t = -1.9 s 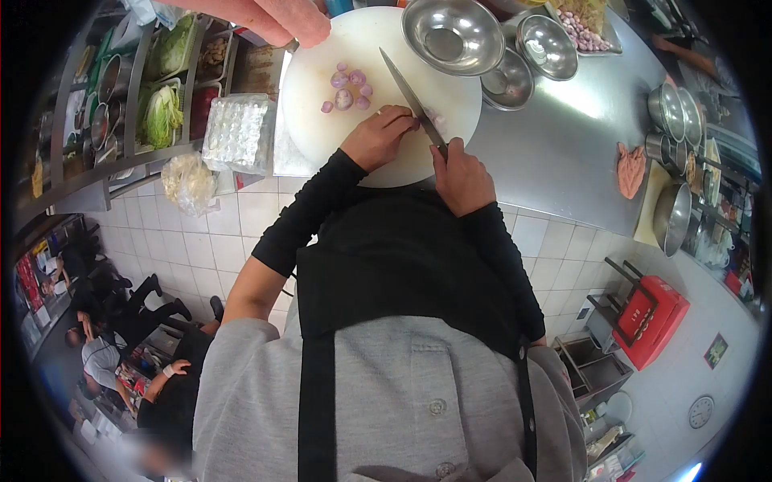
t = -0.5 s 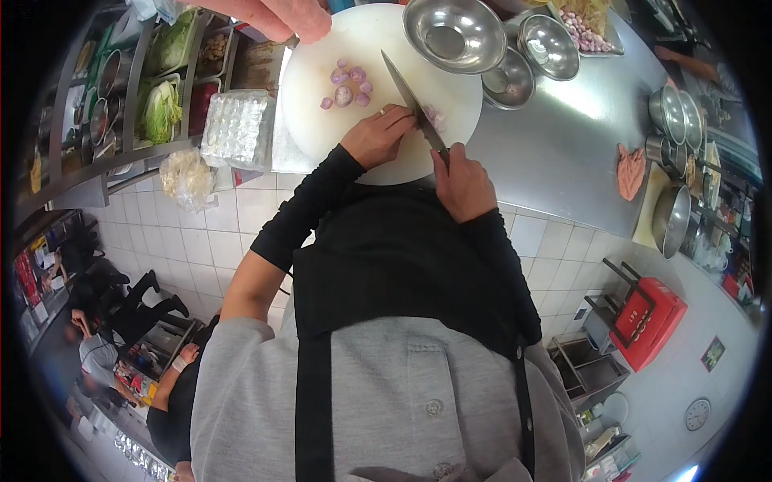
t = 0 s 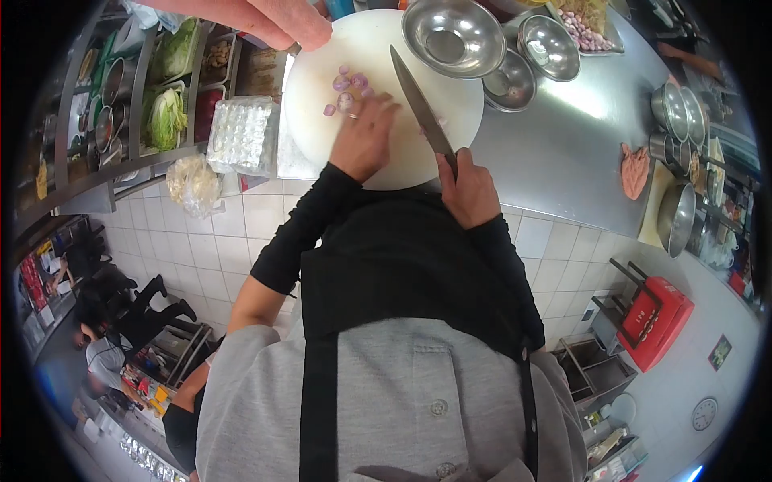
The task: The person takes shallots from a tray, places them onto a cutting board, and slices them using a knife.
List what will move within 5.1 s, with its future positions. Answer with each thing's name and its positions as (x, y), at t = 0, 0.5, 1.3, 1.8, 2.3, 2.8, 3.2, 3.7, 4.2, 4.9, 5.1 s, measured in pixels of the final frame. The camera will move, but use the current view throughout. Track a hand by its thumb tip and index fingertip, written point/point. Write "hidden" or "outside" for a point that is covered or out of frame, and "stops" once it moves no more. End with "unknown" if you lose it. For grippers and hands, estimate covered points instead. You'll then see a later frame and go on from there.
peeled shallot: (367, 93) (402, 119) (411, 124) (409, 124) (411, 125) (417, 125) (416, 124) (416, 124) (415, 125) hidden hidden
left hand: (388, 129)/(398, 107) (401, 123)/(407, 113) (404, 130)/(412, 124) (402, 130)/(410, 124) (403, 130)/(411, 123) (401, 134)/(415, 127) (400, 134)/(415, 125) (399, 134)/(415, 124) (400, 136)/(415, 126) (365, 133)/(377, 110) (352, 132)/(368, 112)

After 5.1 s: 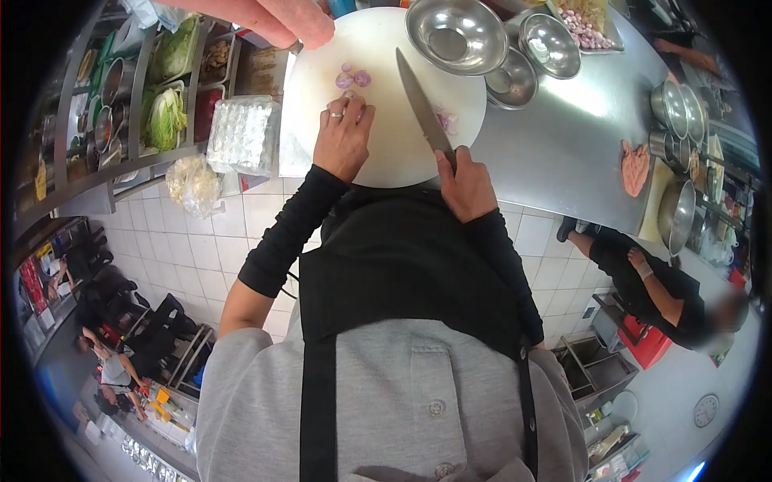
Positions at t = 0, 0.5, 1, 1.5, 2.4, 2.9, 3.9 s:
peeled shallot: (361, 111) (411, 131) (408, 132) (411, 130) (407, 129) (415, 128) (414, 127)
left hand: (356, 130)/(372, 109) (413, 144)/(418, 128) (399, 142)/(407, 125) (406, 138)/(411, 131) (404, 138)/(409, 130) (410, 136)/(417, 127) (397, 140)/(412, 129)
right hand: (439, 156)/(456, 164) (441, 148)/(458, 155) (445, 157)/(463, 165) (444, 174)/(462, 181) (435, 172)/(455, 178) (439, 162)/(459, 169) (435, 163)/(453, 170)

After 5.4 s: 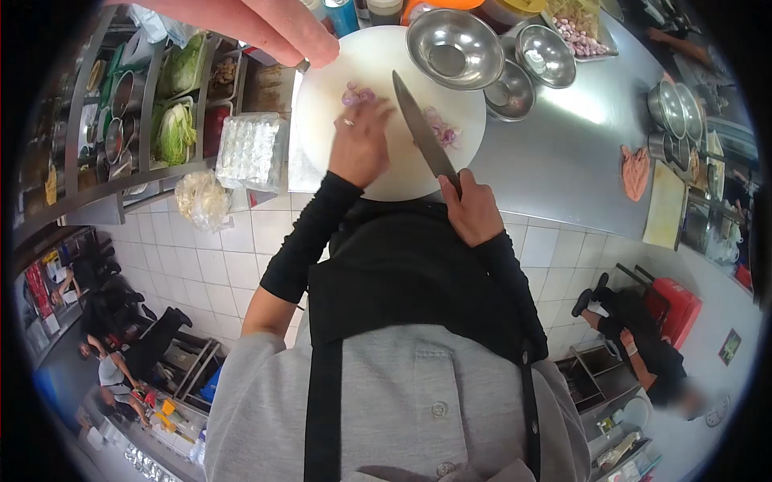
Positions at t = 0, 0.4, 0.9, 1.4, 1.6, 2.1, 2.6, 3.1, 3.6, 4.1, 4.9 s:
kitchen knife: (426, 140) (429, 126) (424, 126) (424, 130) (425, 132) (423, 134) (422, 142) (416, 134) (415, 134) (418, 138) (409, 133)
peeled shallot: (367, 95) (369, 89) (412, 138) (412, 140) (409, 139) (412, 145) stops
left hand: (376, 132)/(391, 110) (368, 105)/(373, 92) (408, 148)/(412, 137) (408, 151)/(412, 132) (406, 150)/(414, 137) (406, 155)/(413, 135) (407, 152)/(416, 144) (405, 152)/(416, 145) (403, 155)/(414, 146) stops

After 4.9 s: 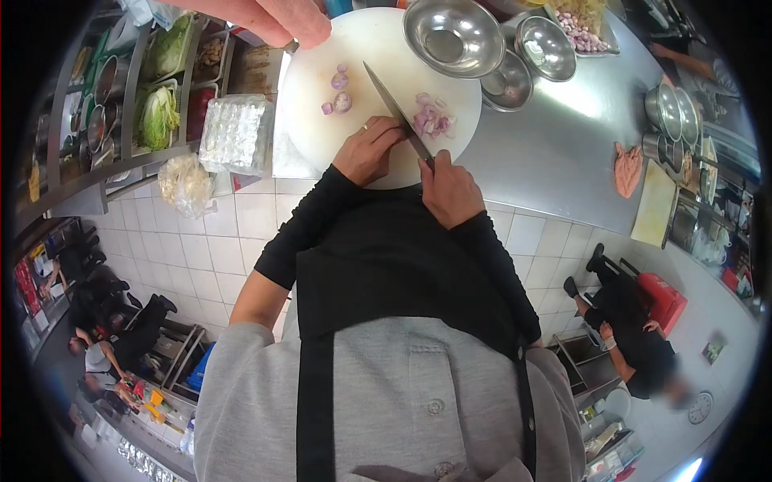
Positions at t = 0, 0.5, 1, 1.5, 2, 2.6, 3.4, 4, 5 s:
kitchen knife: (402, 119) (410, 115) (415, 116) (413, 121) (413, 121) (417, 111) (417, 120) stops
left hand: (388, 145)/(403, 135) (392, 143)/(407, 132) (404, 139)/(410, 130) (398, 135)/(407, 129) (396, 139)/(405, 128) (406, 133)/(409, 118) (402, 132)/(413, 126) (394, 134)/(413, 126) (392, 136)/(408, 126)
right hand: (422, 163)/(441, 169) (430, 161)/(448, 167) (433, 161)/(451, 168) (434, 171)/(452, 178) (432, 170)/(451, 178) (433, 156)/(451, 160) (436, 166)/(454, 172) (438, 165)/(456, 171) (432, 168)/(451, 174)

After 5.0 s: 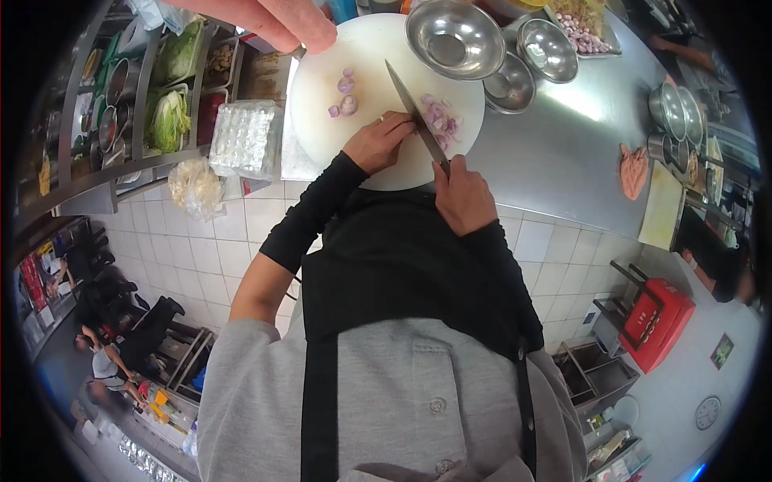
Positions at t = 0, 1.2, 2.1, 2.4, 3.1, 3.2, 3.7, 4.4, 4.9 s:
large peeled shallot: (349, 105) (364, 109) (407, 132) (410, 132) (411, 130) (408, 129) stops
left hand: (397, 138)/(412, 128) (367, 122)/(377, 111) (406, 140)/(413, 117) (403, 138)/(412, 130) (402, 139)/(409, 133) stops

